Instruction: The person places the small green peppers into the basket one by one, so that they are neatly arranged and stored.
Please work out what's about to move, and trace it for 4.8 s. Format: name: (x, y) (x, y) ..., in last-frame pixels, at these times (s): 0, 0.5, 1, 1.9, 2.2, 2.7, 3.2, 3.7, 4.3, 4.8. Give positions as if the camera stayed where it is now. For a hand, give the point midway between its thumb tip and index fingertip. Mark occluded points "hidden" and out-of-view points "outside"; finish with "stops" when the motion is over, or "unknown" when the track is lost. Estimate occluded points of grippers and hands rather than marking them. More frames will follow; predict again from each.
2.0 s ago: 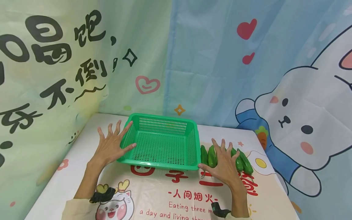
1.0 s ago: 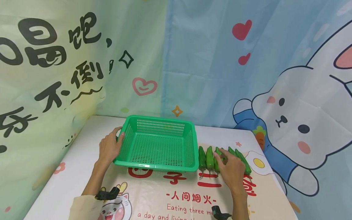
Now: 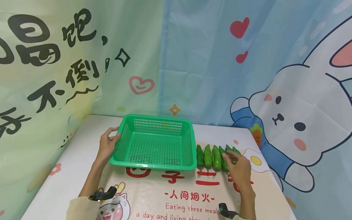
right hand: (228, 152) (237, 152) (244, 152) (246, 154) (246, 155) stops

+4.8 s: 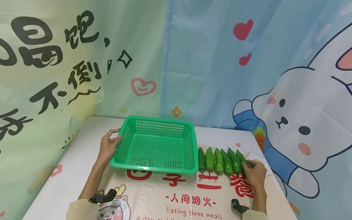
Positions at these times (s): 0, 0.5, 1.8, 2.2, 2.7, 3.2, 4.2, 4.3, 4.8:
small green pepper: (243, 161) (244, 162) (245, 163) (246, 162) (246, 160) (245, 158) (235, 155) (234, 154) (230, 153)
right hand: (247, 160) (248, 161) (250, 161) (250, 160) (251, 158) (249, 156) (240, 152) (239, 152) (235, 151)

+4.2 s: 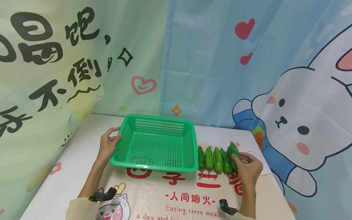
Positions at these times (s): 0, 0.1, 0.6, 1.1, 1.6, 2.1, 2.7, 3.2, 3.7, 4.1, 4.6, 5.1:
small green pepper: (235, 154) (233, 153) (229, 152) (226, 152) (224, 150) (216, 147) (210, 145) (206, 143) (202, 142) (199, 140) (192, 139) (186, 138)
right hand: (239, 151) (239, 151) (235, 150) (231, 150) (229, 148) (222, 145) (216, 143) (212, 141) (208, 140) (205, 138) (198, 136) (191, 135)

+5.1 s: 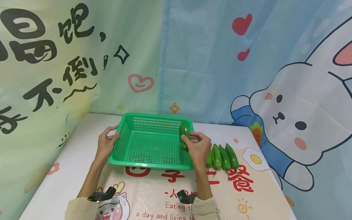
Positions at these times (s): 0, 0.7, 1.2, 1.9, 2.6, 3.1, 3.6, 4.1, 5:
small green pepper: (185, 136) (175, 137) (169, 138) (159, 138) (150, 139) (144, 139) (141, 140) (136, 138) (130, 141)
right hand: (190, 133) (181, 134) (175, 135) (166, 136) (157, 138) (151, 138) (148, 138) (144, 136) (137, 135)

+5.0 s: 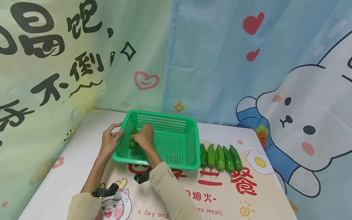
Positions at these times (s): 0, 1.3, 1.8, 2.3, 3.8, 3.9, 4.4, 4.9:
right hand: (140, 133) (139, 137) (140, 137) (143, 138) (171, 139) (174, 139) (192, 139) (209, 143)

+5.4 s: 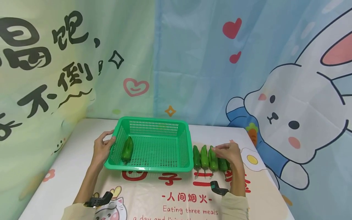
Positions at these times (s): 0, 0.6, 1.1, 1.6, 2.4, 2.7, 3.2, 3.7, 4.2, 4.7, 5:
right hand: (218, 147) (232, 151) (235, 153) stops

